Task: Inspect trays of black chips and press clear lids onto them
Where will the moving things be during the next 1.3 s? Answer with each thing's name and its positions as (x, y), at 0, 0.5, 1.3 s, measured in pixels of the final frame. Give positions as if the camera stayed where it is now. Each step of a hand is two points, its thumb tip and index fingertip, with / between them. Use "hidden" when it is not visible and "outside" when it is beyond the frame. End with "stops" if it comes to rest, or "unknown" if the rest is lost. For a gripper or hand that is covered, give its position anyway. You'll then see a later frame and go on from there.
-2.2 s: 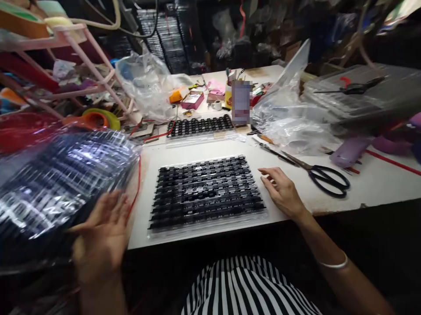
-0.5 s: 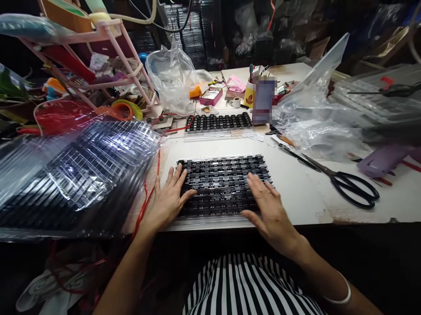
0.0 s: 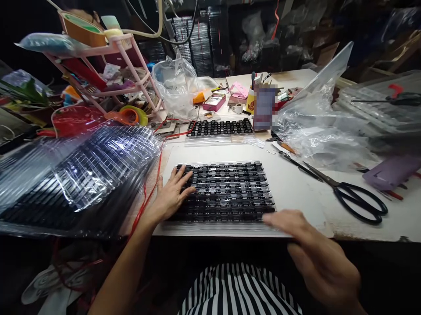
left hand: (190, 184)/(189, 169) (182, 173)/(179, 168) (176, 184)/(169, 173)
right hand: (289, 248)/(277, 225) (314, 309)/(282, 274) (275, 177)/(261, 164)

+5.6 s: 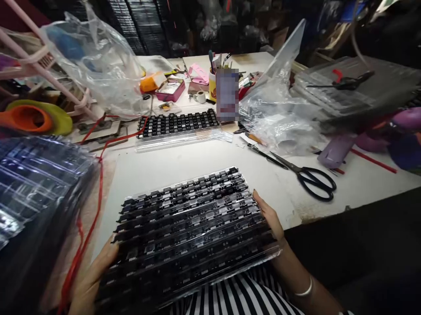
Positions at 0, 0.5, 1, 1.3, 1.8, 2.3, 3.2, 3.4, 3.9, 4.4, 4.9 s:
small black chip: hidden hidden hidden hidden hidden hidden (206, 242) (205, 246) (209, 251) (210, 244) (209, 239)
right hand: (249, 190)/(230, 191) (251, 190)/(237, 189) (252, 192)/(236, 188) (268, 196)/(261, 180) (240, 200)/(234, 196) (212, 200)/(211, 204) (215, 245)/(217, 254) (216, 252)/(216, 261) (216, 258)/(222, 266) (213, 250)/(225, 260) (213, 227)/(227, 264)

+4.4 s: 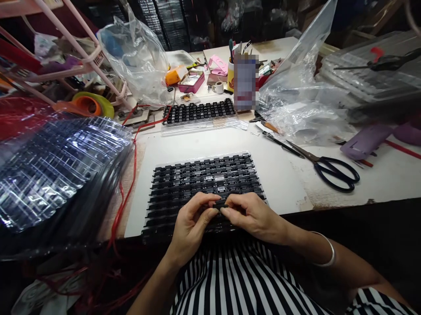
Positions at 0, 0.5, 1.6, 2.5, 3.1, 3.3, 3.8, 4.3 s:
small black chip: (220, 206) (220, 203) (219, 207) (222, 179) hidden hidden hidden hidden
left hand: (215, 209)/(221, 200) (212, 205)/(218, 199) (215, 212)/(217, 205) (212, 196)/(209, 177) (220, 194)/(219, 174) (224, 195)/(222, 176) (233, 194)/(234, 172) (240, 191)/(235, 174)
right hand: (223, 210)/(232, 221) (223, 194)/(234, 222) (223, 211)/(219, 207) (223, 176)/(224, 180) (236, 172)/(231, 172) (246, 178)/(234, 175) (253, 179)/(239, 170) (252, 182)/(242, 173)

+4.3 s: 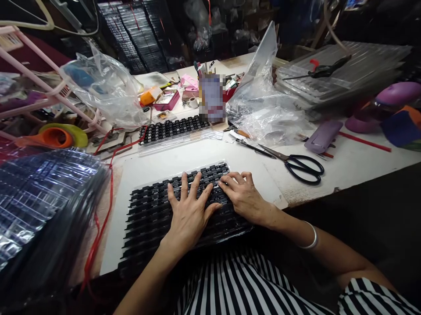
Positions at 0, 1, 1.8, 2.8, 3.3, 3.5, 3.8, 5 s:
clear tray of black chips: (184, 213) (184, 213) (192, 211) (191, 212) (191, 212) (190, 211) (184, 210) (180, 206)
left hand: (217, 202)/(212, 185) (115, 233)/(118, 224) (119, 267)/(130, 249) (114, 269)/(116, 269) (106, 268)/(121, 251) (112, 254)/(124, 254) (112, 252)/(114, 233) (118, 250)/(117, 231)
right hand: (229, 191)/(219, 183) (266, 199)/(255, 190) (250, 215)/(251, 204) (256, 221)/(255, 205) (246, 199)/(247, 203) (241, 189)/(235, 189) (235, 186)/(224, 187) (234, 184)/(222, 186)

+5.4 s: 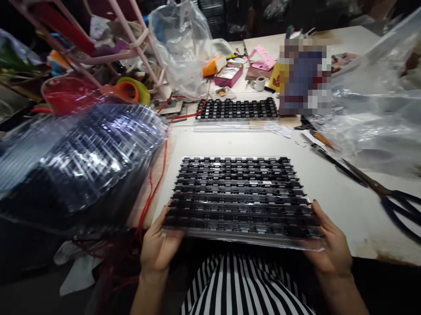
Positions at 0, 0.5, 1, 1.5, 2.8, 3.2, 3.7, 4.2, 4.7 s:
clear tray of black chips: (238, 196) (240, 195) (238, 194) (234, 190) (231, 187) (231, 186) (232, 185) (229, 187) (232, 186)
left hand: (168, 212)/(169, 196) (170, 208)/(173, 195) (170, 207)/(174, 195) (165, 207)/(170, 192) (153, 204)/(168, 191) (156, 207)/(165, 192) (157, 208)/(166, 191) (160, 207)/(171, 194) (161, 207)/(178, 205)
right hand: (307, 202)/(299, 199) (324, 206)/(310, 194) (317, 207)/(311, 199) (317, 203)/(301, 195) (318, 211)/(299, 195) (319, 211)/(299, 201) (324, 214)/(315, 192) (316, 214)/(304, 194) (316, 215)/(306, 193)

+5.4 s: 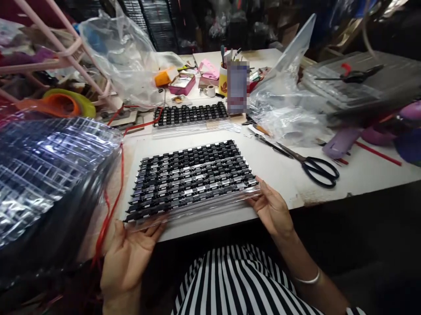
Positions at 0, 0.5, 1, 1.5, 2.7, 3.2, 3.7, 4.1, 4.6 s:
clear tray of black chips: (192, 181) (191, 179) (191, 179) (192, 177) (202, 201) (204, 191) (203, 189) stops
left hand: (124, 220)/(139, 201) (115, 214)/(134, 198) (116, 218)/(131, 196) (116, 219)/(136, 197) (161, 231)/(152, 211) (196, 162)/(192, 146) (134, 201)/(132, 188) (138, 183)/(137, 175) (137, 175)/(139, 169)
right hand: (261, 183)/(254, 175) (262, 181)/(249, 188) (264, 181)/(249, 190) (264, 183)/(251, 191) (248, 182)/(240, 181) outside/(170, 265) (268, 176)/(263, 170) (259, 173)/(255, 165) (252, 159)/(247, 151)

